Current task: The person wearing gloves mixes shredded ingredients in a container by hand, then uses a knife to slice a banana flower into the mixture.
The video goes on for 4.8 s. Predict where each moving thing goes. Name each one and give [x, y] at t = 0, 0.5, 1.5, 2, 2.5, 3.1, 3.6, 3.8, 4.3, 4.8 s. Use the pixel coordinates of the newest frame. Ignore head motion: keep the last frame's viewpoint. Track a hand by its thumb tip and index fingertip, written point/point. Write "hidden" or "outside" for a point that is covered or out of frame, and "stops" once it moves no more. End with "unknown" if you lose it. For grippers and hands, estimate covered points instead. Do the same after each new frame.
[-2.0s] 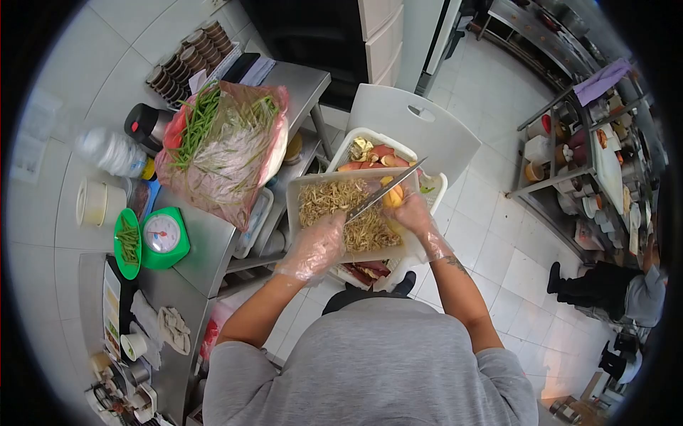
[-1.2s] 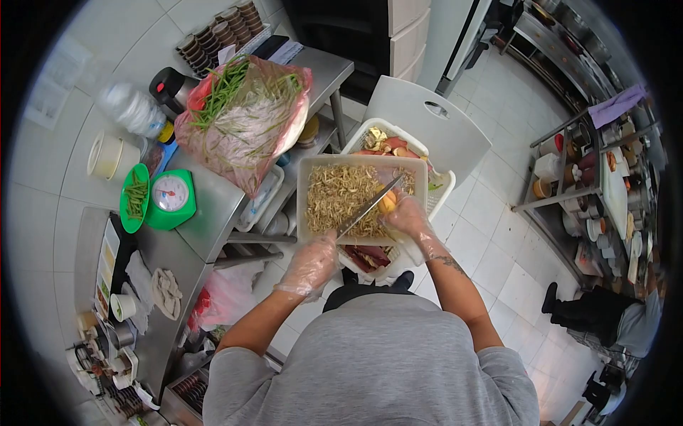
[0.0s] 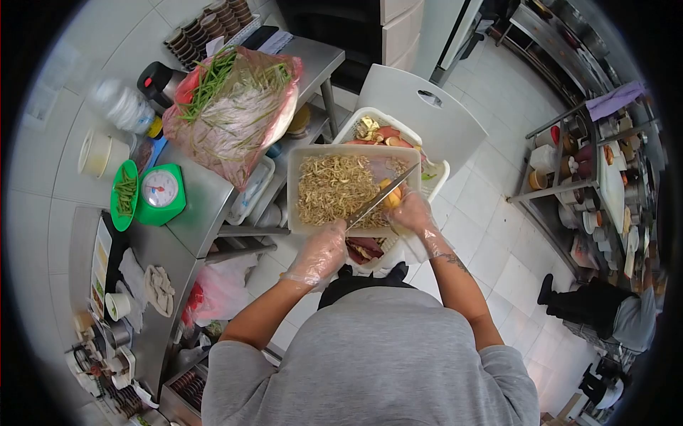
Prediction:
long kitchen knife: [378, 198] [388, 188] [398, 182] [395, 195] [388, 198] [402, 182] [395, 195] [401, 188] [409, 178] [400, 197]
peeled yellow banana flower: [392, 195] [389, 197] [394, 198] [401, 201] [400, 200] [398, 200] [407, 198] [402, 199] [397, 203] [404, 207]
left hand: [338, 237]/[338, 234] [353, 221]/[352, 217] [360, 214]/[359, 213] [354, 229]/[352, 227] [347, 232]/[346, 228] [367, 208]/[365, 209] [355, 226]/[352, 225] [365, 221]/[363, 217] [378, 206]/[377, 203] [363, 224]/[360, 225]
right hand: [385, 212]/[393, 188] [384, 213]/[392, 193] [390, 211]/[399, 188] [395, 209]/[404, 198] [397, 211]/[406, 195] [392, 214]/[405, 193] [401, 205]/[413, 193] [396, 208]/[410, 196] [393, 216]/[406, 199] [400, 213]/[412, 201]

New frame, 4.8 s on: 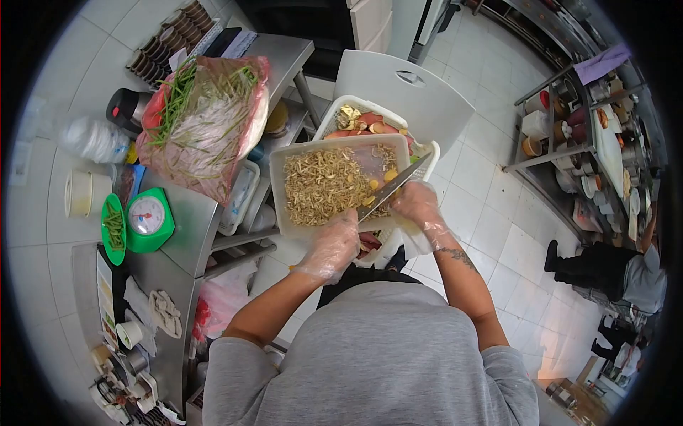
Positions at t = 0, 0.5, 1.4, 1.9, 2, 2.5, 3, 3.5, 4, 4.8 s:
long kitchen knife: [388, 190] [384, 195] [394, 189] [390, 194] [392, 190] [389, 167] [373, 169] [381, 170] [333, 211] [327, 206]
peeled yellow banana flower: [395, 198] [396, 196] [395, 200] [392, 197] [391, 197] [388, 194] [372, 190] [363, 175] [372, 192] [362, 196]
left hand: [353, 223]/[351, 224] [348, 229]/[343, 230] [354, 225]/[352, 222] [349, 234]/[347, 227] [351, 231]/[350, 224] [363, 199]/[359, 195] [348, 203]/[343, 193] [344, 201]/[341, 192] [299, 239]/[299, 231] [311, 235]/[308, 233]
right hand: [391, 205]/[403, 190] [393, 205]/[403, 187] [391, 203]/[403, 193] [391, 200]/[398, 192] [389, 199]/[397, 193] [387, 206]/[398, 192] [368, 191]/[385, 173] [364, 179]/[369, 175] [395, 158]/[393, 153] [353, 204]/[368, 180]

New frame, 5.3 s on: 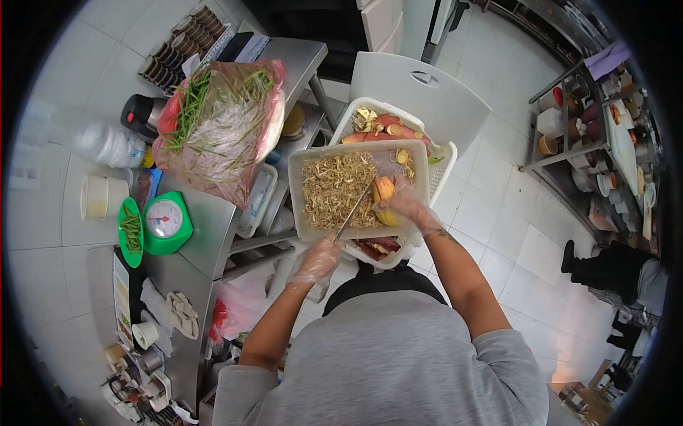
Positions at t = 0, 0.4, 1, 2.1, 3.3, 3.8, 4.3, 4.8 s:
long kitchen knife: [353, 211] [361, 214] [354, 191] [379, 182] [393, 180] [392, 182] [400, 175] [386, 160]
peeled yellow banana flower: [384, 197] [387, 199] [382, 184] [391, 185] [396, 198] [401, 201] [397, 202] [385, 191]
left hand: [338, 242]/[334, 240] [339, 248]/[333, 244] [317, 231]/[317, 229] [337, 215]/[335, 214] [347, 215]/[346, 213] [349, 211]/[345, 214] [357, 206]/[357, 203] [354, 190]/[349, 188]
right hand: [378, 205]/[389, 178] [374, 205]/[387, 180] [373, 193]/[382, 170] [381, 193]/[393, 181] [380, 197]/[388, 188] [388, 194]/[398, 189] [385, 190]/[392, 181] [374, 199]/[394, 173]

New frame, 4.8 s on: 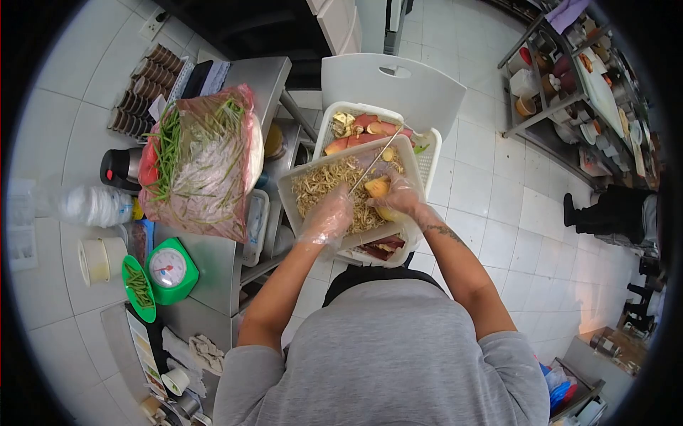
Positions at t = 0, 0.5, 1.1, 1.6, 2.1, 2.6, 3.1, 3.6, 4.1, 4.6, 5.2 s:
long kitchen knife: [374, 163] [360, 175] [372, 188] [374, 191] [391, 179] [390, 189] [392, 175] [387, 189] [391, 178] [370, 164] [366, 184]
peeled yellow banana flower: [379, 193] [367, 190] [393, 195] [395, 196] [400, 198] [407, 201] [398, 204] [402, 204] [394, 205] [375, 196] [378, 195]
left hand: [348, 200]/[344, 198] [342, 214]/[335, 211] [335, 231]/[334, 229] [334, 233]/[333, 230] [356, 216]/[356, 213] [348, 227]/[347, 224] [363, 207]/[362, 203] [346, 230]/[345, 228] [355, 214]/[355, 210] [353, 202]/[345, 196] [336, 216]/[335, 214]
right hand: [370, 203]/[384, 172] [369, 210]/[377, 176] [381, 201]/[386, 173] [384, 201]/[387, 175] [387, 205]/[395, 185] [393, 199]/[401, 185] [381, 212]/[387, 187] [386, 199]/[398, 188] [379, 206]/[389, 186] [372, 197]/[388, 180] [368, 207]/[380, 178]

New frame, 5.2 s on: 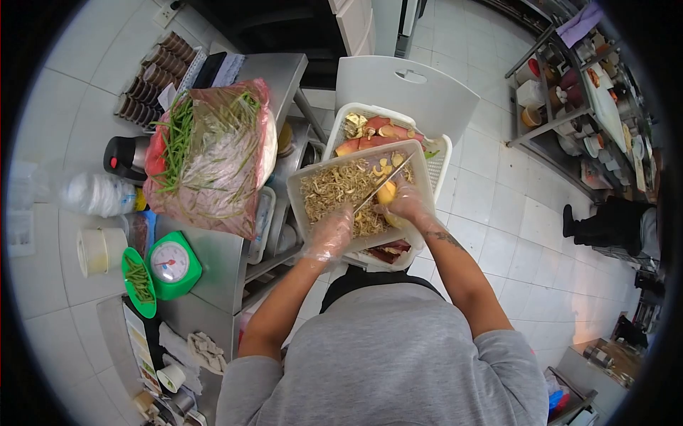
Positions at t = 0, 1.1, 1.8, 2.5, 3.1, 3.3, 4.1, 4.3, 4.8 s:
long kitchen knife: [379, 186] [397, 195] [399, 176] [409, 178] [396, 196] [394, 201] [400, 179] [401, 201] [412, 183]
peeled yellow banana flower: [388, 198] [405, 198] [394, 197] [403, 199] [410, 202] [410, 206] [398, 201] [415, 211] [411, 211]
left hand: [347, 217]/[345, 215] [356, 229]/[355, 228] [366, 208]/[364, 207] [379, 213]/[377, 211] [361, 236]/[355, 234] [354, 240]/[353, 236] [367, 213]/[365, 212] [361, 239]/[359, 238] [380, 213]/[375, 212]
right hand: [378, 210]/[390, 181] [396, 202]/[408, 190] [388, 210]/[397, 190] [396, 212]/[408, 197] [401, 205]/[411, 194] [401, 200]/[408, 190] [392, 211]/[403, 198] [406, 201]/[413, 187] [399, 212]/[406, 200]

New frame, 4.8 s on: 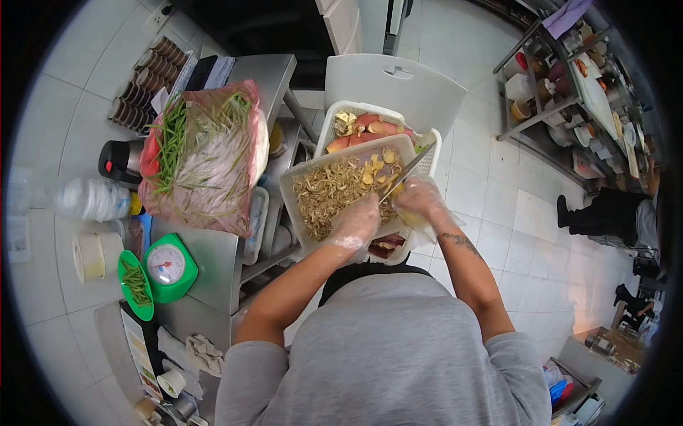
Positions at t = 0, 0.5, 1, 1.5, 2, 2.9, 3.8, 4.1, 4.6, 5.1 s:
long kitchen knife: [402, 176] [393, 190] [400, 172] [376, 162] [373, 186] [374, 195] [397, 179] [394, 177] [393, 187] [397, 179]
peeled yellow banana flower: [402, 203] [408, 202] [398, 203] [379, 199] [374, 198] [387, 194] [397, 192] [392, 195] [397, 195] [390, 198]
left hand: [372, 206]/[367, 206] [357, 225]/[354, 227] [370, 206]/[367, 205] [355, 201]/[348, 194] [347, 221]/[342, 220] [338, 234]/[336, 231] [364, 210]/[361, 210] [367, 207]/[364, 209] [357, 220]/[352, 220] [365, 209]/[359, 210]
right hand: [391, 205]/[398, 193] [396, 190]/[403, 179] [390, 201]/[400, 195] [381, 204]/[398, 191] [374, 214]/[388, 187] [389, 207]/[397, 178] [400, 204]/[408, 182] [397, 206]/[405, 182] [398, 203]/[405, 184] [392, 207]/[397, 189]

